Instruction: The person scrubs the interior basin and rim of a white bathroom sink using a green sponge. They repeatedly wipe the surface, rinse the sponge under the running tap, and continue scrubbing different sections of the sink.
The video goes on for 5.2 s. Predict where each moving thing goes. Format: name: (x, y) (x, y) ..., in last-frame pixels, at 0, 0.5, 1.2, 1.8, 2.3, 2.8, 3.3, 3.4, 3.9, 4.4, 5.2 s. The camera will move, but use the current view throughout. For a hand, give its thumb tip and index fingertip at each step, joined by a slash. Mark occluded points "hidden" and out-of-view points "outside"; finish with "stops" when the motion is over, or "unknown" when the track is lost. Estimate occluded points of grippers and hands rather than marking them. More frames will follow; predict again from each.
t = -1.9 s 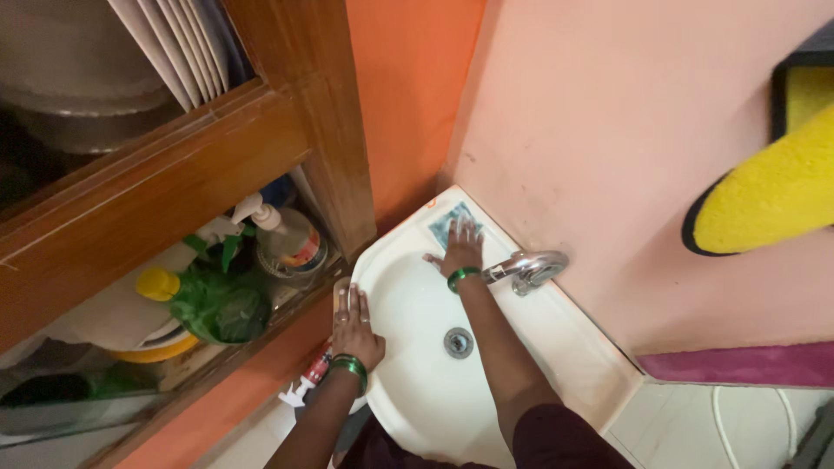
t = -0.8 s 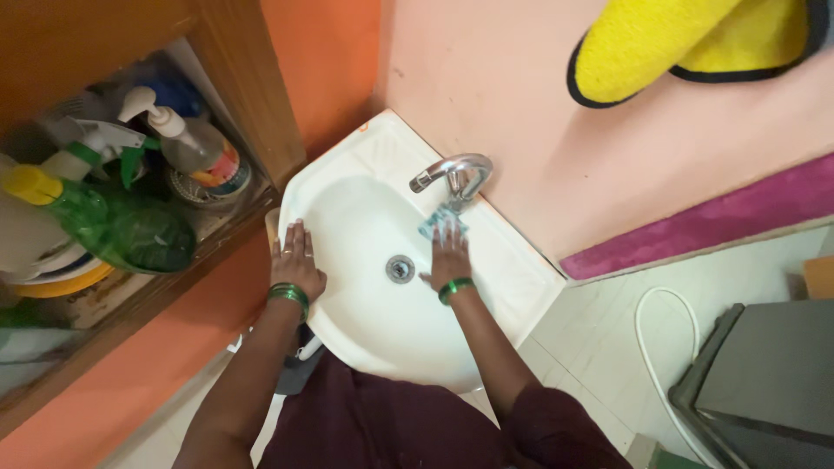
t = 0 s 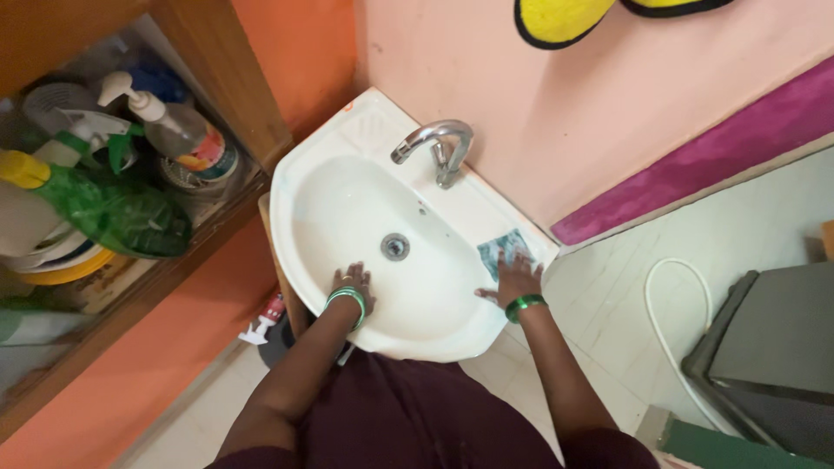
green scrub sponge: (506, 254) (419, 310) (368, 320) (409, 347) (443, 306) (451, 275) (425, 268) (420, 274) (388, 232) (360, 209) (340, 242)
left hand: (373, 295)/(367, 269) (339, 269)/(331, 244) (346, 278)/(335, 268) (340, 288)/(329, 279) (332, 281)/(325, 273) (331, 270)/(325, 263) (332, 268)/(330, 265) (333, 268)/(332, 264) (333, 261)/(337, 248) (309, 270)/(314, 226) (299, 241)/(266, 203)
right hand: (475, 294)/(503, 247) (406, 325)/(406, 320) (350, 326)/(351, 307) (396, 346)/(400, 342) (418, 319)/(440, 299) (421, 295)/(437, 272) (414, 281)/(419, 258) (404, 285)/(418, 258) (367, 251)/(375, 227) (344, 231)/(356, 205) (328, 262)/(333, 234)

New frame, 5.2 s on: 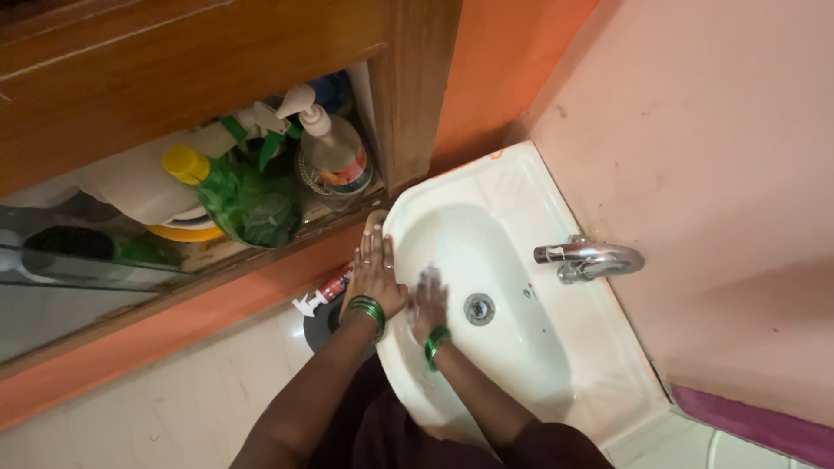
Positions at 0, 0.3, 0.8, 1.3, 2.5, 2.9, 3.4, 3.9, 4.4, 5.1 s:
green scrub sponge: (429, 280) (459, 245) (460, 238) (444, 245) (462, 195) (524, 222) (506, 192) (416, 212) (475, 197) (396, 311)
left hand: (401, 286)/(383, 233) (400, 286)/(385, 236) (397, 290)/(385, 241) (402, 293)/(388, 242) (398, 291)/(386, 240) (395, 292)/(382, 240) (395, 290)/(384, 239) (395, 292)/(385, 240) (400, 287)/(386, 242) (390, 293)/(378, 251)
right hand: (410, 295)/(425, 269) (433, 263)/(449, 241) (434, 248)/(453, 226) (416, 257)/(437, 233) (434, 214)/(454, 188) (493, 225)/(523, 209) (477, 192)/(512, 175) (400, 235)/(414, 208) (447, 202)/(482, 179) (374, 330)/(389, 293)

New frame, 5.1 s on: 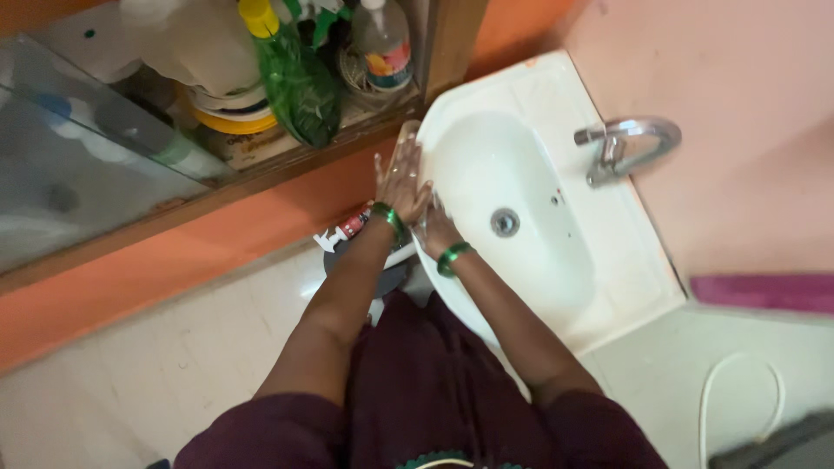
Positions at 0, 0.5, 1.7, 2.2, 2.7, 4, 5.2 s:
green scrub sponge: (431, 207) (520, 304) (472, 258) (520, 246) (523, 223) (461, 175) (596, 192)
left hand: (431, 180)/(419, 141) (461, 267)/(470, 230) (442, 207)/(438, 194) (448, 200)/(449, 191) (447, 197)/(447, 185) (446, 184)/(451, 146) (447, 188)/(455, 145)
right hand: (411, 223)/(424, 192) (491, 308)/(512, 297) (454, 265)/(460, 246) (487, 252)/(512, 235) (496, 234)/(519, 216) (437, 191)/(451, 168) (557, 207)/(606, 182)

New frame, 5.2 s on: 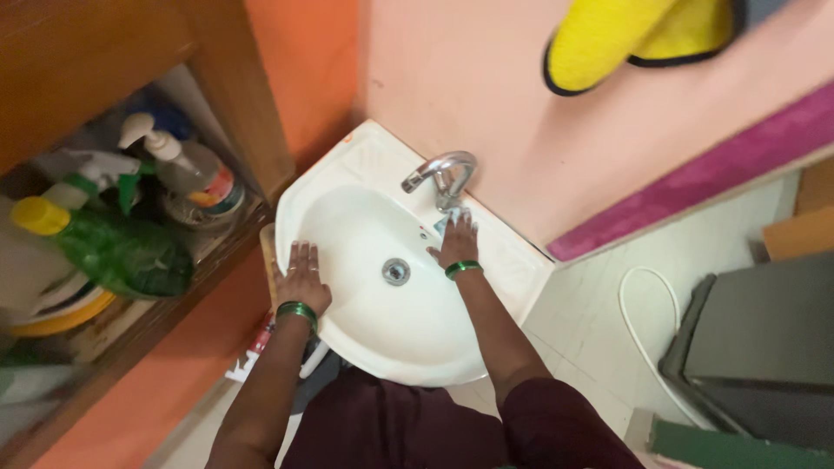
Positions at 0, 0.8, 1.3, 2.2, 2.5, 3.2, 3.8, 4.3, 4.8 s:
green scrub sponge: (451, 224) (489, 320) (394, 350) (466, 311) (364, 334) (392, 325) (408, 264) (371, 268) (363, 268)
right hand: (428, 251)/(454, 213) (458, 337)/(490, 310) (391, 361)/(386, 353) (445, 334)/(458, 306) (363, 344)/(368, 318) (403, 336)/(403, 326) (412, 285)/(403, 267) (368, 297)/(361, 265) (365, 297)/(355, 265)

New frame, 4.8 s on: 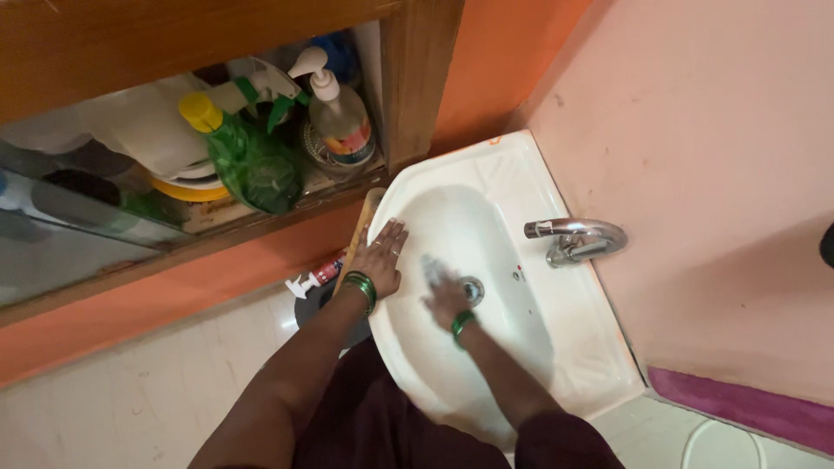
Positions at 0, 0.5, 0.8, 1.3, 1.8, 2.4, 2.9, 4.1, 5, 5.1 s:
green scrub sponge: (434, 271) (429, 258) (421, 218) (422, 250) (482, 239) (488, 218) (531, 223) (533, 216) (577, 329) (578, 354)
right hand: (422, 299)/(428, 264) (414, 285)/(421, 253) (407, 225)/(427, 210) (393, 262)/(415, 237) (482, 268)/(481, 241) (477, 255)/(480, 222) (488, 248)/(526, 220) (490, 238)/(530, 211) (523, 337)/(576, 318) (519, 350)/(577, 340)

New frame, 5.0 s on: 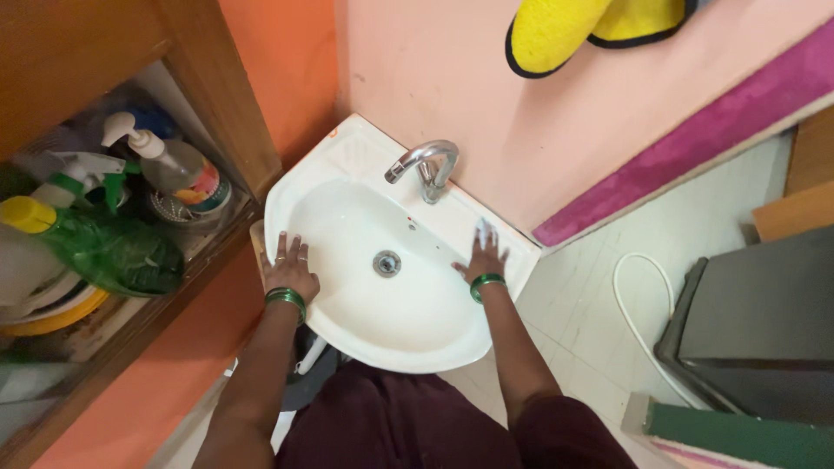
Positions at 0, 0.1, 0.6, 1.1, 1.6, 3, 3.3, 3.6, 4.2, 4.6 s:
green scrub sponge: (485, 234) (497, 252) (384, 316) (400, 322) (429, 335) (310, 194) (394, 185) (414, 200) (342, 159) (353, 160)
left hand: (309, 274)/(302, 244) (308, 275)/(302, 248) (351, 310)/(347, 287) (333, 295)/(328, 262) (326, 285)/(321, 266) (318, 297)/(296, 270) (315, 288)/(295, 255) (312, 285)/(291, 250) (315, 280)/(292, 246) (313, 280)/(293, 244)
right hand: (452, 266)/(479, 227) (456, 279)/(491, 243) (378, 338)/(373, 314) (390, 338)/(401, 322) (411, 352)/(423, 328) (299, 231)/(303, 195) (368, 222)/(387, 182) (380, 232)/(404, 195) (320, 208)/(335, 162) (333, 199)/(345, 159)

